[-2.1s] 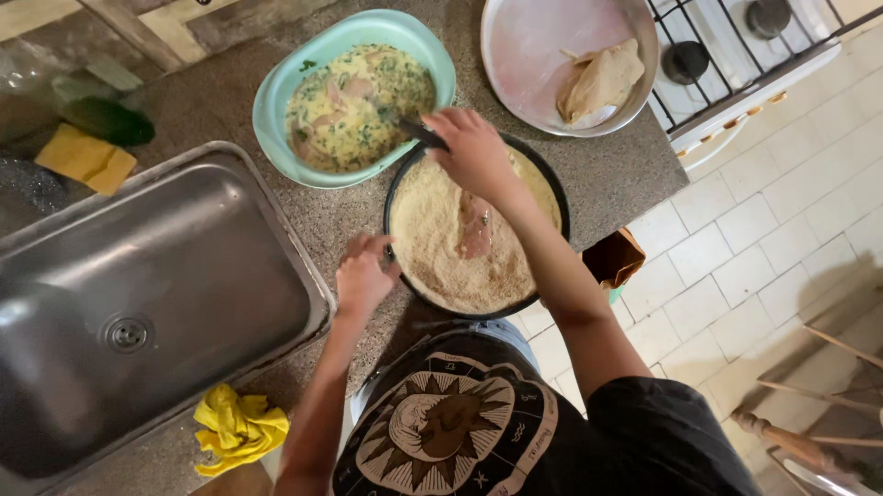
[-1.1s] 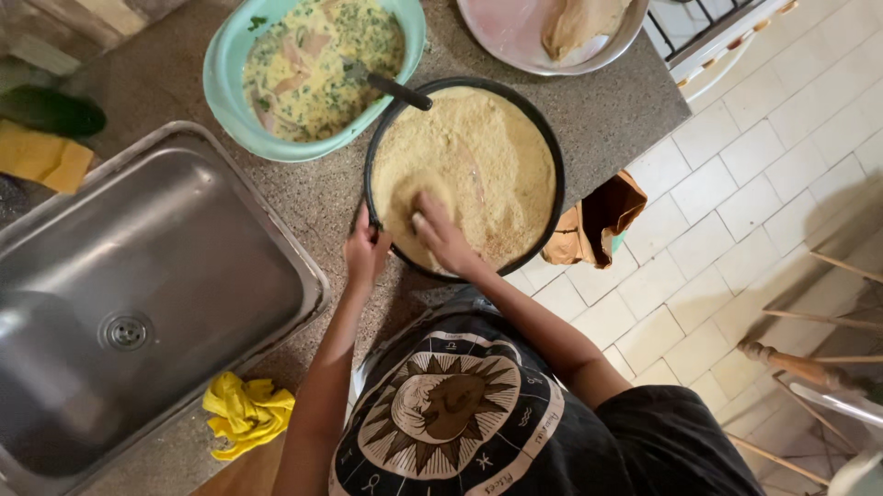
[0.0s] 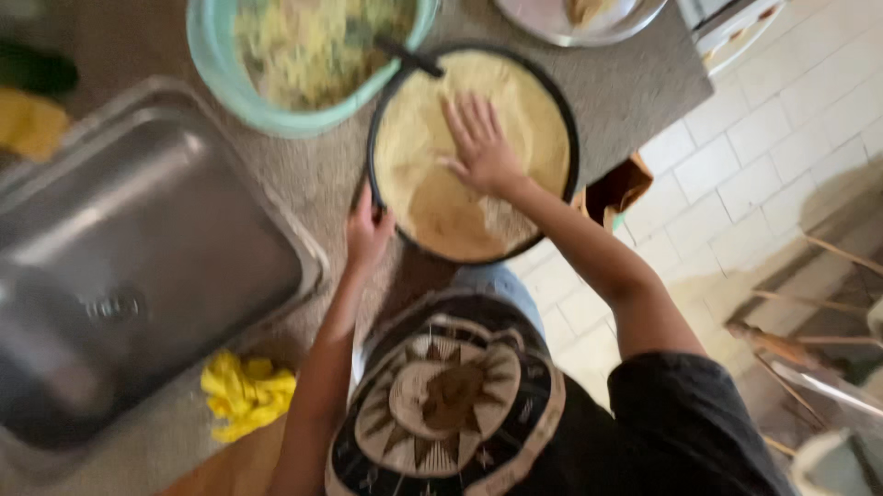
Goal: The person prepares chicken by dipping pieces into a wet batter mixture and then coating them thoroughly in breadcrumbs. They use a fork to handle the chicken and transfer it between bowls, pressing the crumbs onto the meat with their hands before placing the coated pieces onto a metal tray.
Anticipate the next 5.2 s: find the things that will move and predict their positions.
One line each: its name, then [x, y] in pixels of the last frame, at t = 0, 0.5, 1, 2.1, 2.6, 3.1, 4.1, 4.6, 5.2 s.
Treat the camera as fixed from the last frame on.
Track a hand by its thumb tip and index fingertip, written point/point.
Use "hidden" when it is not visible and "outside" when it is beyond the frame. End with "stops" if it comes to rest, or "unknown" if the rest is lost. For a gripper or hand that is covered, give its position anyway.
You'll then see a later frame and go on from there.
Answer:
chicken piece: hidden [479, 174] [484, 182] [488, 165] [487, 140] [492, 161] [466, 158] [479, 168] [471, 159]
right hand: [434, 158]/[450, 100] [436, 92]/[466, 40] [433, 153]/[449, 95] [421, 106]/[441, 49] [438, 136]/[448, 83] [551, 173]/[560, 150] [436, 189]/[439, 136] [470, 169]/[476, 148] [478, 141]/[504, 83]

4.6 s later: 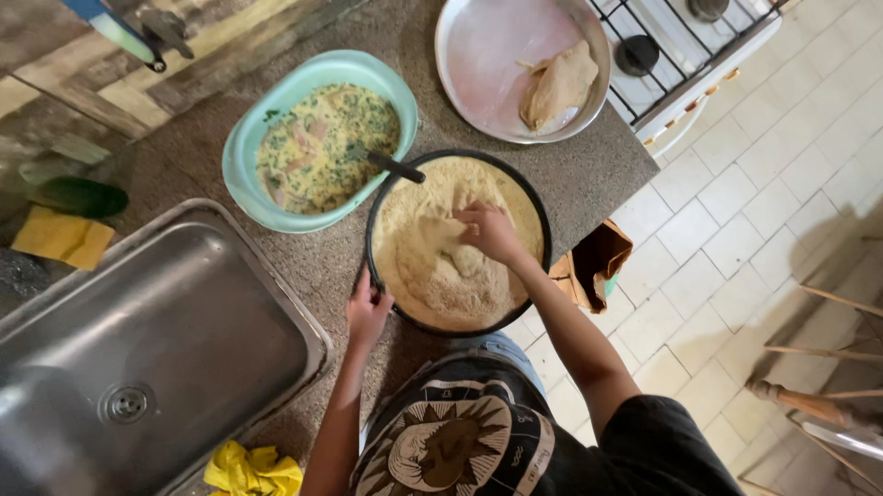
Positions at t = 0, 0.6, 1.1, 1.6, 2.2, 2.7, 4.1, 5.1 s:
chicken piece: [464, 241] [453, 234] [458, 233] [459, 240] [458, 233] [458, 224] [467, 240] [457, 219]
round black pan of breadcrumbs: [458, 242] [457, 239] [457, 231] [455, 237] [455, 242] [457, 241] [457, 240] [455, 225]
right hand: [456, 242]/[460, 224] [457, 218]/[473, 172] [420, 199]/[431, 160] [434, 179]/[458, 136] [478, 185]/[492, 139] [427, 269]/[418, 232] [415, 180]/[435, 143] [415, 218]/[427, 179]

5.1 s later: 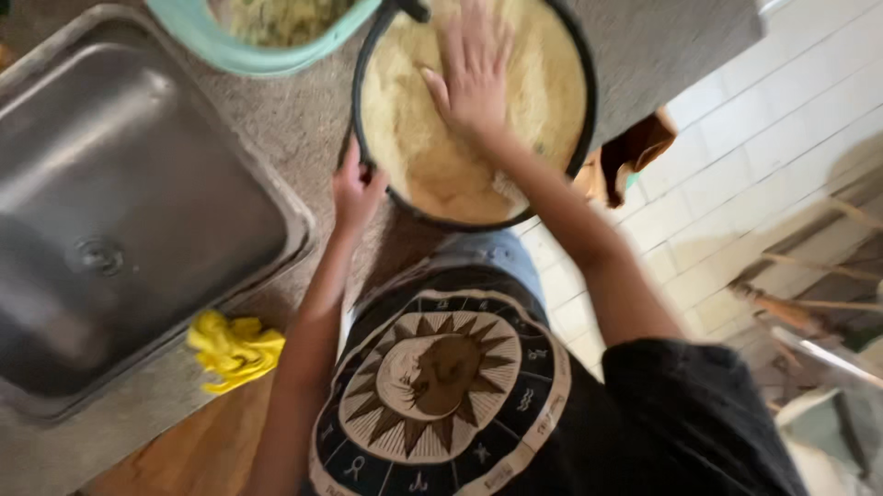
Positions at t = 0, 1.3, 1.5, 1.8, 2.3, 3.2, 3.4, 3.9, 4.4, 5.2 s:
chicken piece: [477, 96] [475, 126] [472, 124] [468, 132] [478, 133] outside outside outside stops
round black pan of breadcrumbs: [473, 103] [467, 135] [472, 133] [476, 132] [475, 135] [476, 130] [474, 128] [473, 119] [470, 120] [458, 128]
right hand: [422, 88]/[443, 30] [462, 97]/[468, 59] [450, 93]/[459, 62] [452, 116]/[458, 92] [493, 138]/[490, 121] outside outside outside [516, 171]/[557, 151] [431, 104]/[441, 50]

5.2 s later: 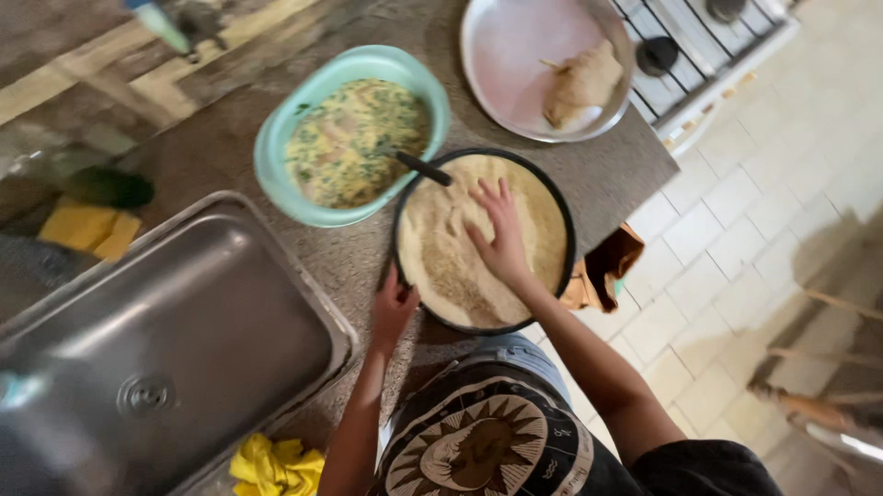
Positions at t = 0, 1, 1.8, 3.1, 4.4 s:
black-handled fork: [417, 164] [416, 98] [356, 142] [395, 134] [437, 147]
chicken piece: hidden [281, 150] [281, 150] [336, 129] [374, 163]
left hand: [416, 292]/[395, 260] [421, 293]/[398, 260] [421, 290]/[397, 257] [338, 146]/[329, 134] [350, 128]/[349, 134]
right hand: [463, 226]/[469, 191] [436, 114]/[436, 102] [359, 148]/[361, 138] [399, 142]/[396, 130] [461, 155]/[451, 141]

